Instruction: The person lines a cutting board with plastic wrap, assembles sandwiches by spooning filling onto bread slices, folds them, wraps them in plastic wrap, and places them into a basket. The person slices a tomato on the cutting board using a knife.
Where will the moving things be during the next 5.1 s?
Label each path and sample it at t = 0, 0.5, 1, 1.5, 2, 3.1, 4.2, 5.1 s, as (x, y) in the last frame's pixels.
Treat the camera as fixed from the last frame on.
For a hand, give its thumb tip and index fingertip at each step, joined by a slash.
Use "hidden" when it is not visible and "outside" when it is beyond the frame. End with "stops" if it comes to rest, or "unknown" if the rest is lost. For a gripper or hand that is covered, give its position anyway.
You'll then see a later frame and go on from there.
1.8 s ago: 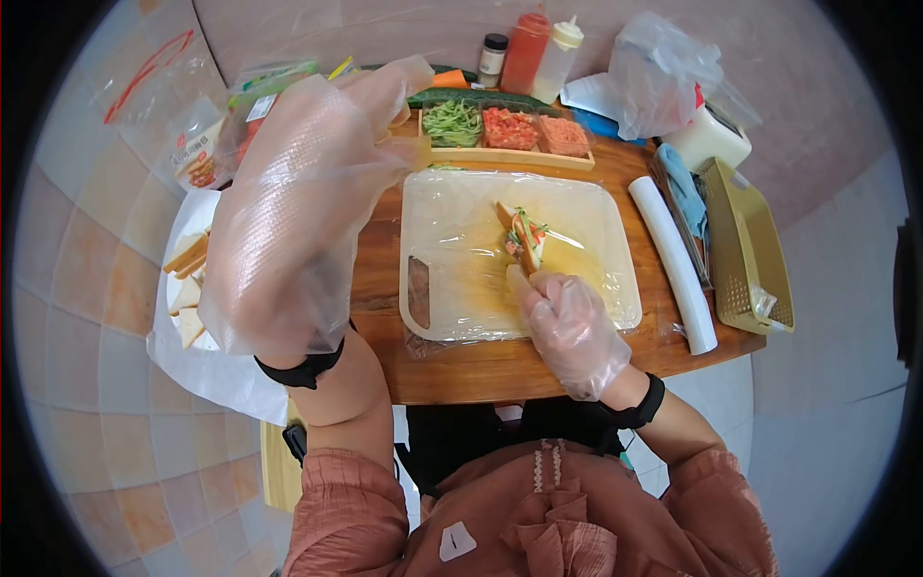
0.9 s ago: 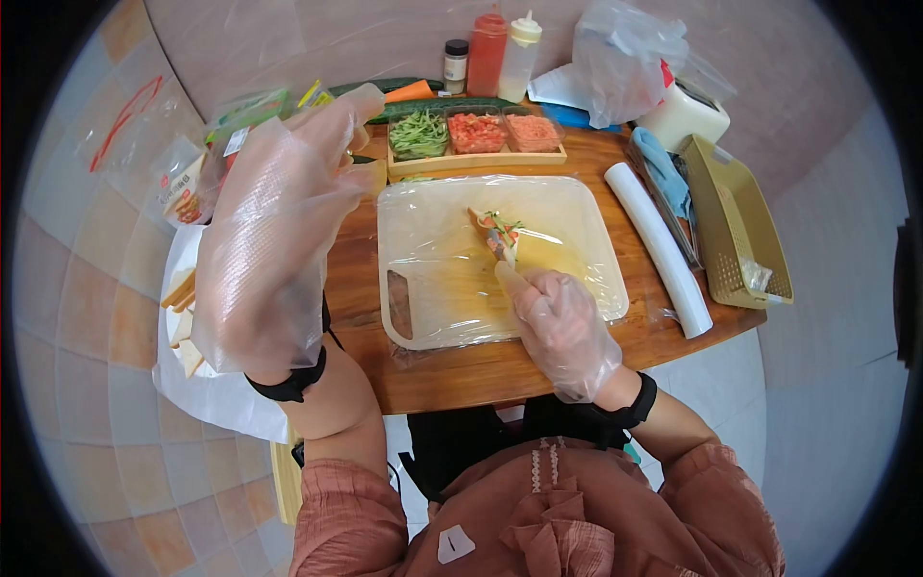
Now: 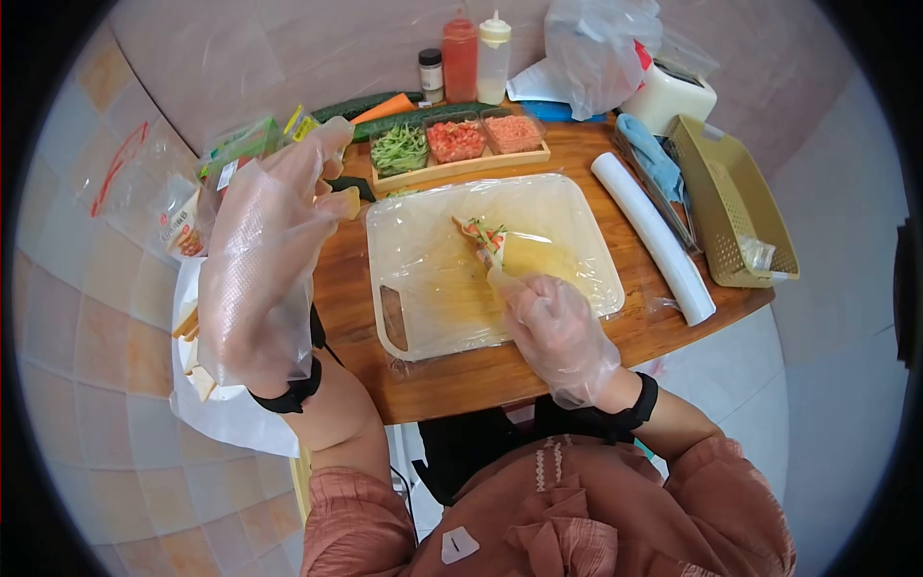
small metal spoon: (490, 263) (493, 275) (558, 187) (538, 143) (527, 183) (526, 159) (522, 208) (519, 218)
left hand: (326, 203)/(331, 136) (338, 204)/(343, 145) (340, 202)/(356, 139) (386, 195)/(397, 165) (418, 209)/(417, 202) (405, 142)/(411, 112) (398, 146)/(397, 102) (418, 150)/(422, 97)
right hand: (515, 312)/(500, 279) (522, 319)/(512, 293) (599, 199)/(596, 191) (567, 137)/(558, 137) (570, 160)/(553, 158) (590, 157)/(584, 169) (560, 185)/(558, 195) (555, 196)/(555, 207)

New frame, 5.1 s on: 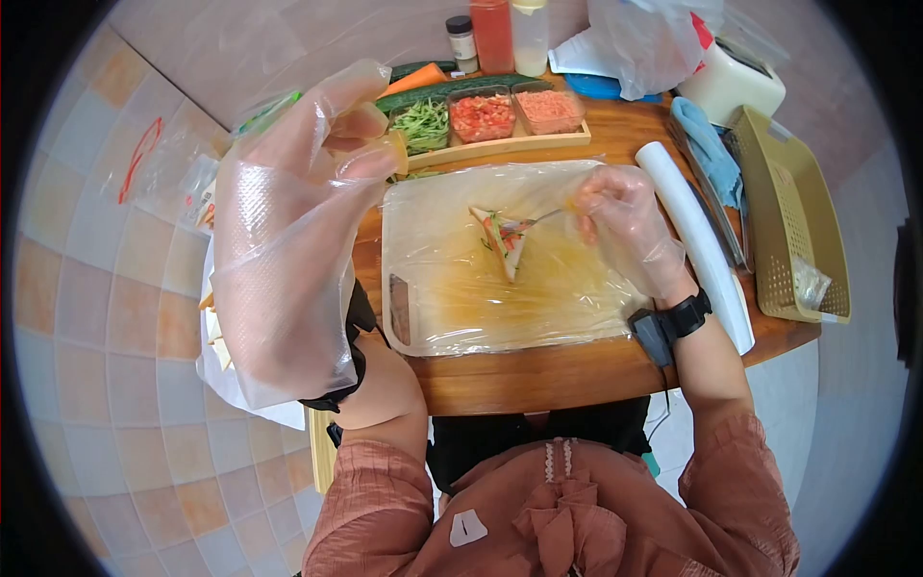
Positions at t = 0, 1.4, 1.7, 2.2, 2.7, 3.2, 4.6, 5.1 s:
small metal spoon: (535, 219) (528, 216) (535, 196) (555, 185) stops
left hand: (370, 167)/(383, 96) (352, 168)/(369, 93) (375, 148)/(367, 101) (417, 238)/(423, 229) (449, 262)/(468, 237) (465, 260)/(479, 233) (452, 259)/(443, 255) (400, 173)/(400, 174)
right hand: (579, 197)/(579, 209) (577, 210)/(575, 217) (593, 195)/(589, 201) (612, 184)/(600, 192) (610, 183)/(599, 190) (609, 186)/(597, 191) (611, 185)/(608, 194) (614, 181)/(605, 189)

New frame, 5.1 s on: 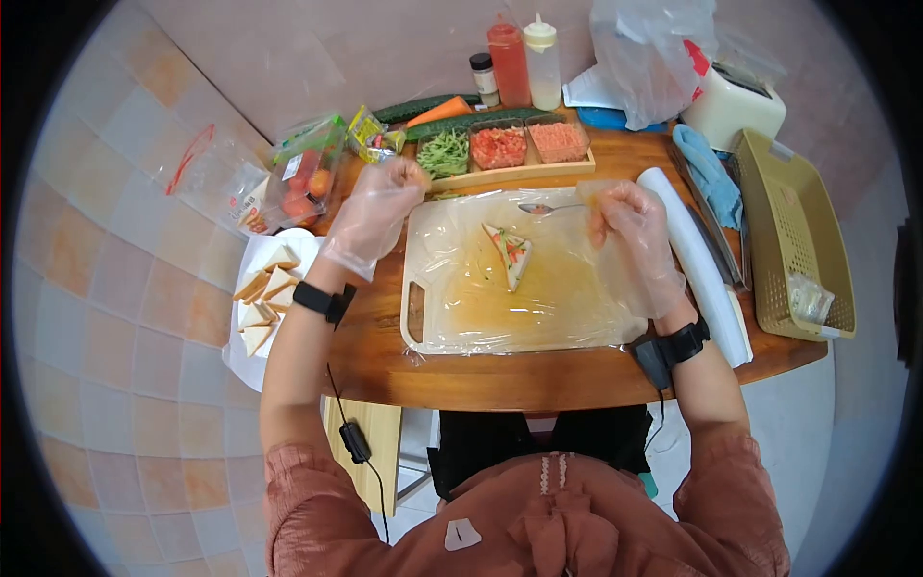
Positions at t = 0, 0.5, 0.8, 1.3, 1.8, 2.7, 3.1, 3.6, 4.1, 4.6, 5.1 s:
left hand: (422, 191)/(422, 192) (426, 158)/(427, 155) (456, 262)/(469, 257) (486, 273)/(475, 268) (462, 264)/(460, 256) (463, 274)/(466, 262) (469, 273)/(469, 268) (460, 268)/(462, 254) (474, 276)/(465, 269) (419, 181)/(418, 184) (420, 140)/(423, 138)

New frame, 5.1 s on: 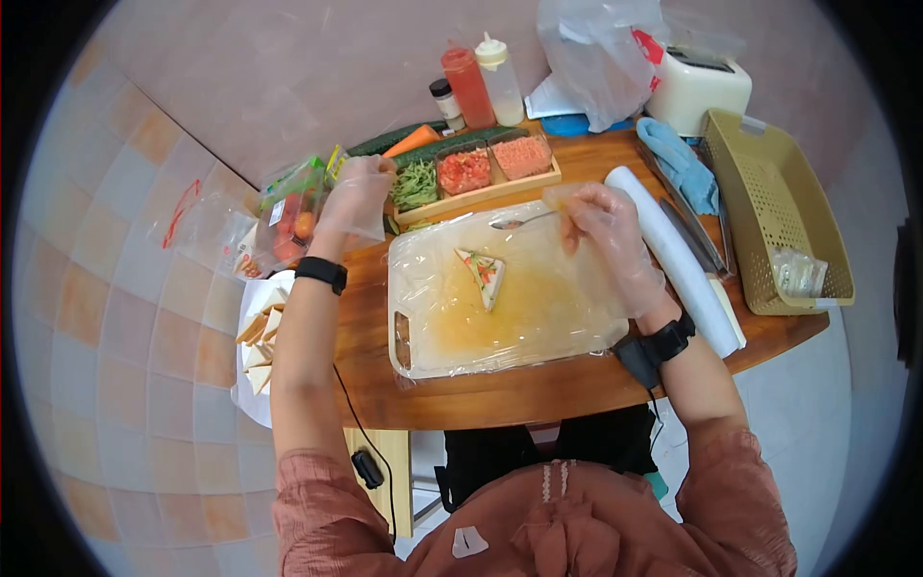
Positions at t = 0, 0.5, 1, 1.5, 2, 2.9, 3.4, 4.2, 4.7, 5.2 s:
small metal spoon: (524, 221) (516, 228) (510, 241) (517, 238) (479, 166) (437, 168) (433, 173) (427, 172) stops
left hand: (388, 175)/(391, 173) (372, 246)/(375, 238) (354, 172)/(357, 162) (312, 182)/(316, 174) (281, 186)/(287, 179) (260, 204)/(266, 187) (246, 209)/(253, 193) (257, 208)/(259, 192) stops
right hand: (567, 205)/(559, 215) (554, 214)/(549, 219) (554, 219)/(543, 219) (562, 222)/(548, 211) (526, 166)/(517, 157) (454, 166)/(446, 163) (451, 168)/(442, 164) stops

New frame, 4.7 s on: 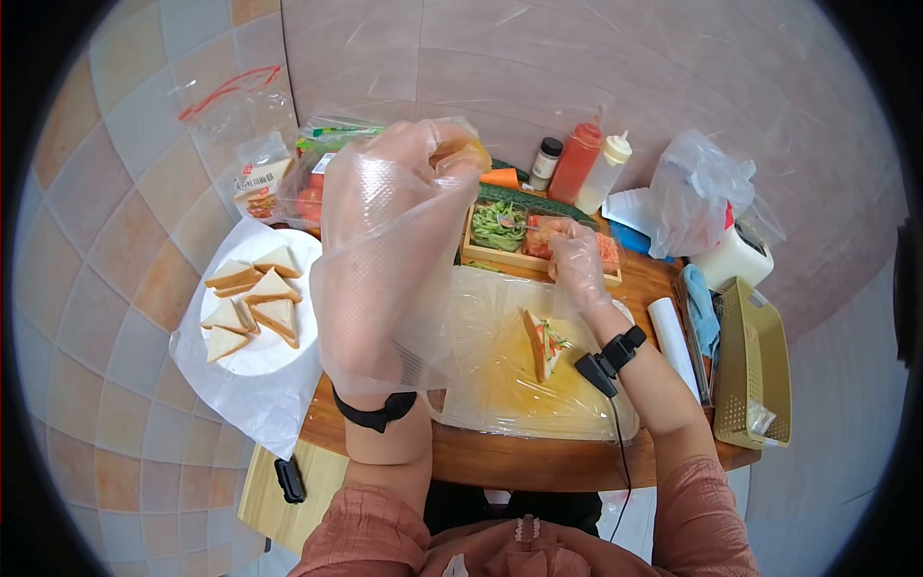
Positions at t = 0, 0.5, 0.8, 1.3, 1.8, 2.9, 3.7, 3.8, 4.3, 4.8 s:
small metal spoon: (528, 226) (527, 223) (532, 222) (590, 299) (583, 347) stops
left hand: (465, 169)/(467, 162) (470, 169)/(469, 162) (461, 172)/(465, 150) (479, 164)/(474, 134) (491, 169)/(484, 142) (528, 201)/(530, 155) (522, 186)/(518, 146) (498, 183)/(490, 149) (490, 184)/(482, 154) (495, 186)/(488, 156)
right hand: (550, 234)/(538, 230) (554, 235)/(543, 227) (563, 236)/(555, 227) (635, 316)/(625, 305) (620, 363)/(612, 353) (611, 377)/(607, 356) (615, 373)/(609, 354) (612, 367)/(607, 352) stops

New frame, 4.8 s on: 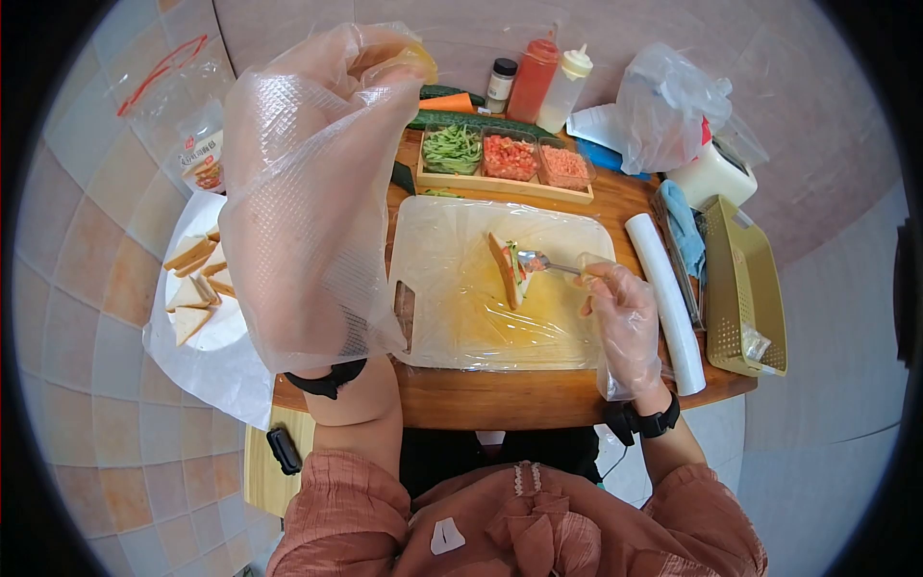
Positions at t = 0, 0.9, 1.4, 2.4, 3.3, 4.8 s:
small metal spoon: (552, 265) (587, 227) (601, 166) hidden hidden hidden
left hand: (406, 79)/(400, 55) (406, 84)/(401, 57) (384, 76)/(387, 61) (453, 101)/(431, 71) (500, 120)/(487, 115) (200, 321)/(176, 294)
right hand: (591, 285)/(582, 273) (627, 253)/(618, 235) (627, 180)/(618, 172) (600, 182)/(594, 171) (623, 205)/(615, 212) (622, 213)/(608, 216)

